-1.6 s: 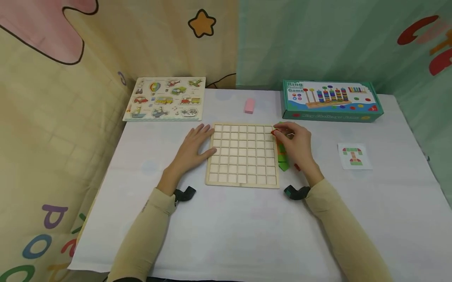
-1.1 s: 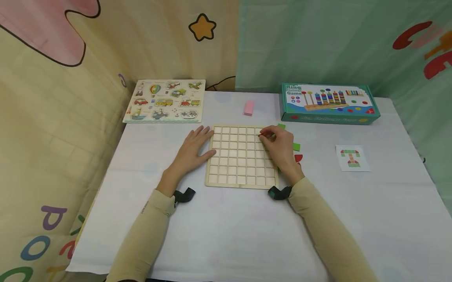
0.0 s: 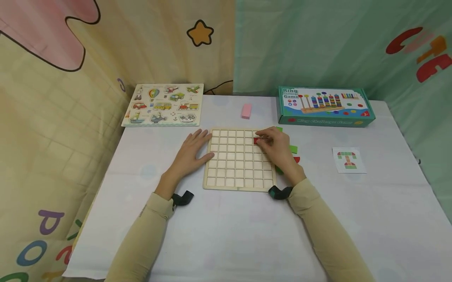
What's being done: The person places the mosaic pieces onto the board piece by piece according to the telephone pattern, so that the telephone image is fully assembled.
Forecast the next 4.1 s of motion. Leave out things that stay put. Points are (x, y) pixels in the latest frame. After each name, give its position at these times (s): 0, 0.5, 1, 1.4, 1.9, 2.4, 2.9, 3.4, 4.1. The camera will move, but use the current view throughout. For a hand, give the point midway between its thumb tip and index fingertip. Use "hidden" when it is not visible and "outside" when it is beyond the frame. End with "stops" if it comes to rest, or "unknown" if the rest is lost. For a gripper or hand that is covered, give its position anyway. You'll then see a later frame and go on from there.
green square tile: hidden (276, 135) (273, 133) (253, 139) (250, 140) stops
right hand: (257, 137) (277, 133) (274, 131) (254, 137) (250, 139) (251, 140) (271, 131) (280, 133) (283, 137)

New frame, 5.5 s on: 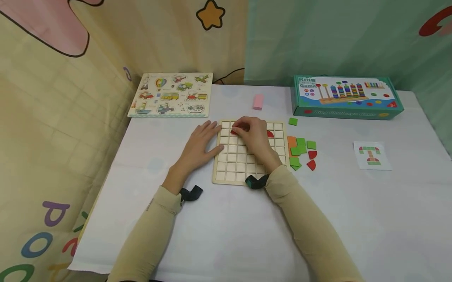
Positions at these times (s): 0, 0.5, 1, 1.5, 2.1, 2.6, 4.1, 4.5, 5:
green square tile: (293, 121) (293, 121) (292, 121) (293, 121) (263, 120) (234, 139) stops
orange square tile: (292, 140) (292, 140) (292, 140) (292, 140) (292, 140) (292, 140) (292, 140) (273, 135) (251, 149)
right hand: (230, 128) (232, 130) (294, 118) (293, 120) (266, 117) (234, 135) (290, 139) (274, 133) (250, 146)

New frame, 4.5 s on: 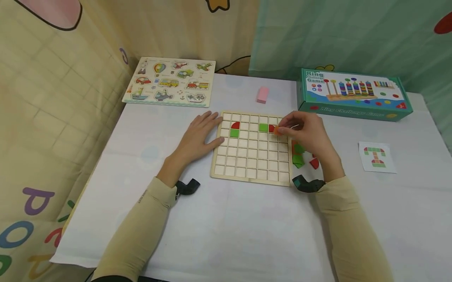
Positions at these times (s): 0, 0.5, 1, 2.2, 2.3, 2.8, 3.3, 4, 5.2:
orange square tile: (277, 130) (253, 144) stops
green square tile: hidden hidden hidden (297, 140) (297, 139) (275, 137) stops
green square tile: hidden hidden hidden hidden hidden hidden hidden (304, 139) (256, 127)
right hand: (278, 128) (252, 140) (290, 129) (295, 140) (294, 137) (276, 132) (276, 135) (303, 138) (254, 123)

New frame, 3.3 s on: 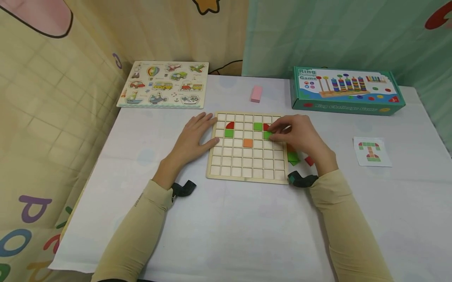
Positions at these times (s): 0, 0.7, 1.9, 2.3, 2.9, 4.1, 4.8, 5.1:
green square tile: hidden (298, 137) (250, 126) stops
orange square tile: (290, 142) (290, 142) (290, 142) (290, 142) (290, 142) (267, 126) (248, 134) (248, 135)
right hand: (270, 133) (298, 136) (248, 122) (247, 125) (288, 130) (267, 123) (248, 132) (247, 134)

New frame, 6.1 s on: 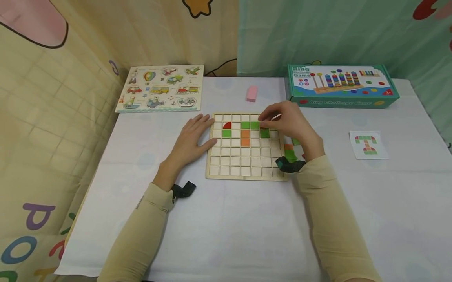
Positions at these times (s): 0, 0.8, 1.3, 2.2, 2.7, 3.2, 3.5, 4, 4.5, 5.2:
green square tile: (306, 137) (306, 137) (300, 136) (252, 120) (238, 125) stops
right hand: (259, 122) (306, 135) (300, 136) (250, 117) (236, 122) (234, 125) (234, 126) (269, 125) (289, 144) (290, 152)

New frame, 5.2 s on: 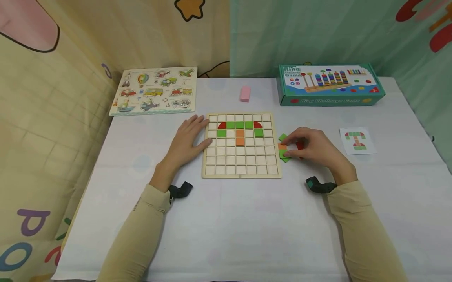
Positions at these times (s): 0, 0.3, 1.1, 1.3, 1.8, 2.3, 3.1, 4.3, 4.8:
green square tile: (283, 154) (283, 153) (268, 147) (255, 156) (250, 159) (251, 160) (251, 160) (251, 160) hidden
green square tile: (283, 138) (283, 138) (283, 138) (283, 138) (283, 138) (283, 138) (283, 139) (250, 151) (243, 154)
right hand: (283, 150) (283, 152) (270, 146) (255, 154) (249, 159) (254, 154) (280, 138) (250, 148) (239, 155)

